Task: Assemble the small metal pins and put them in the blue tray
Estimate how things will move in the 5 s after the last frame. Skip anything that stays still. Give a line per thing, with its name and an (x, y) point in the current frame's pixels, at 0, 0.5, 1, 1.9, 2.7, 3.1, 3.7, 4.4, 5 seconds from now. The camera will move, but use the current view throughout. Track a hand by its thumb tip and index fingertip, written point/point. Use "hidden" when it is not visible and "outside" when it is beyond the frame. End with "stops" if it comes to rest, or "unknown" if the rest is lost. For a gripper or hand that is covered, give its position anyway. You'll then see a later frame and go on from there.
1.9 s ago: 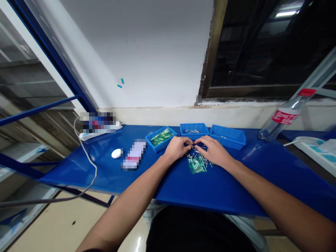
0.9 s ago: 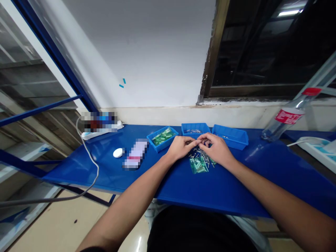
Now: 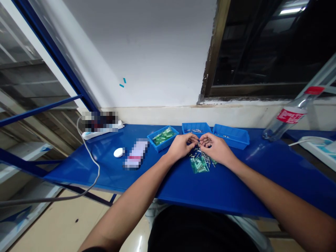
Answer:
small green plastic bag: (198, 165) (198, 165) (198, 165) (198, 165) (196, 156) (194, 153) (195, 144) (199, 139) (195, 135)
left hand: (195, 145)/(199, 141) (199, 143)/(200, 143) (196, 144)/(199, 142) (210, 170)/(210, 151) (200, 151)/(207, 152) (198, 145)/(204, 145) (199, 136)/(198, 130) (199, 139)/(196, 130) (199, 141)/(199, 133)
right hand: (200, 145)/(200, 142) (202, 144)/(198, 142) (199, 145)/(199, 141) (214, 135)/(215, 133) (212, 136)/(213, 134) (209, 136)/(208, 132) (197, 145)/(199, 140) (201, 141)/(204, 139) (199, 146)/(197, 140)

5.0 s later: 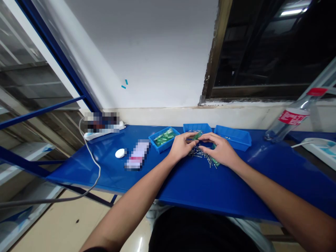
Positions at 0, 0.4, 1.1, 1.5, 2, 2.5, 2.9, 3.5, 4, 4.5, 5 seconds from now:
small green plastic bag: (197, 136) (200, 138) (196, 135) (200, 138) (197, 137) (183, 130) hidden hidden hidden hidden hidden
small green plastic bag: hidden hidden hidden hidden hidden hidden hidden hidden hidden (213, 153) (204, 144)
left hand: (201, 142)/(200, 134) (201, 142)/(199, 133) (200, 141)/(199, 134) (201, 142)/(197, 133) (205, 145)/(202, 134) (183, 132)/(186, 127) (172, 133)/(173, 134) (182, 132)/(180, 131) (223, 174)/(227, 167) (208, 160)/(215, 161) (201, 140)/(201, 134)
right hand: (201, 147)/(199, 141) (202, 142)/(202, 138) (201, 144)/(201, 138) (203, 142)/(203, 139) (201, 147)/(199, 141) (204, 142)/(201, 140) (202, 146)/(200, 145) (201, 149)/(197, 147) (216, 135)/(210, 132) (211, 136)/(209, 134) (209, 136)/(205, 135)

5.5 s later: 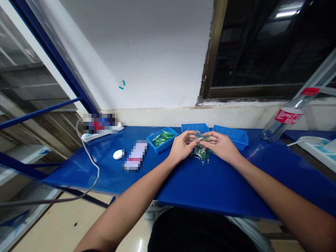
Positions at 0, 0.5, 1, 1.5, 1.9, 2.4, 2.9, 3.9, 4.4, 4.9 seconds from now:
small green plastic bag: (200, 140) (200, 137) (199, 137) (197, 137) (190, 131) hidden hidden hidden hidden hidden
small green plastic bag: (203, 153) (203, 153) (203, 153) (203, 153) (203, 153) (203, 153) (202, 151) (209, 144) (201, 138) (202, 141)
left hand: (201, 141)/(197, 135) (200, 141)/(196, 134) (201, 142)/(200, 137) (197, 139)/(195, 135) (188, 136)/(192, 131) (169, 135)/(172, 136) (194, 142)/(199, 140) (206, 151)/(204, 138) (199, 141)/(199, 137) (202, 150)/(206, 139)
right hand: (201, 142)/(203, 137) (202, 141)/(204, 136) (204, 136)/(203, 136) (203, 137)/(206, 135) (203, 137)/(205, 135) (199, 146)/(197, 142) (197, 151)/(195, 152) (208, 136)/(204, 137) (202, 140)/(203, 133) (203, 138)/(204, 130)

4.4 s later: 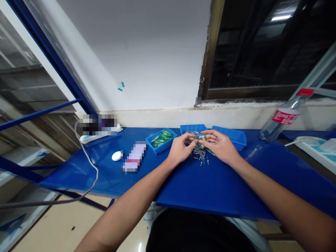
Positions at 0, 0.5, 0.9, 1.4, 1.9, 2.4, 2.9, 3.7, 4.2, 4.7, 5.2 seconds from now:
small green plastic bag: (200, 139) (200, 142) (199, 138) (195, 138) (167, 133) (167, 135) hidden hidden hidden hidden hidden
left hand: (197, 142)/(197, 138) (201, 151)/(205, 140) (198, 142)/(199, 141) (196, 141)/(197, 137) (164, 130)/(166, 126) (168, 133)/(164, 137) (187, 136)/(186, 138) (194, 141)/(195, 139) (195, 143)/(196, 141) stops
right hand: (201, 141)/(202, 134) (202, 139)/(202, 131) (203, 136)/(199, 136) (201, 140)/(199, 137) (201, 141)/(199, 140) (195, 151)/(188, 150) (192, 151)/(187, 152) (197, 142)/(195, 142) (199, 141)/(198, 140) (199, 146)/(196, 141) (198, 144)/(196, 143)

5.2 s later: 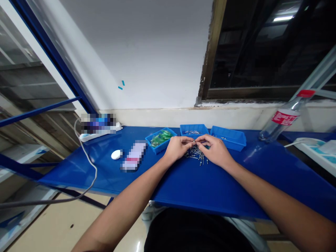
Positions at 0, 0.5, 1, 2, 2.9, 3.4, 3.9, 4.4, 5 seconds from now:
small green plastic bag: (216, 148) (216, 148) (216, 148) (212, 147) (199, 140) (196, 142) (195, 136) (198, 140) (199, 140)
left hand: (195, 145)/(195, 143) (193, 146)/(195, 141) (196, 153)/(196, 145) (194, 151)/(195, 147) (195, 145)/(196, 141) (193, 139)/(193, 135) (200, 144)/(200, 139) (198, 147)/(197, 142) (194, 141)/(197, 141)
right hand: (198, 144)/(196, 143) (198, 146)/(196, 142) (216, 135)/(216, 135) (214, 148)/(209, 145) (198, 143)/(200, 138) (201, 143)/(195, 138) (199, 145)/(196, 140) (199, 142)/(198, 136) (204, 139)/(203, 139)

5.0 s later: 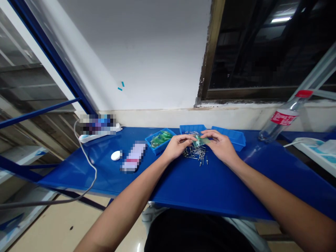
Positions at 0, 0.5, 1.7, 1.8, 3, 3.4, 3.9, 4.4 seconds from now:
small green plastic bag: (198, 140) (191, 139) hidden hidden hidden hidden hidden hidden
left hand: (194, 141)/(196, 141) (192, 140)/(188, 133) (174, 135)/(172, 138) (174, 135)/(172, 137) (195, 145)/(197, 141) (193, 144)/(196, 140) (195, 142)/(194, 137) (196, 146)/(196, 144)
right hand: (203, 139)/(202, 139) (201, 139)/(198, 139) (188, 159)/(183, 156) (188, 159)/(182, 157) (197, 142)/(197, 142) (196, 144)/(196, 142) (199, 144)/(194, 141) (198, 145)/(196, 144)

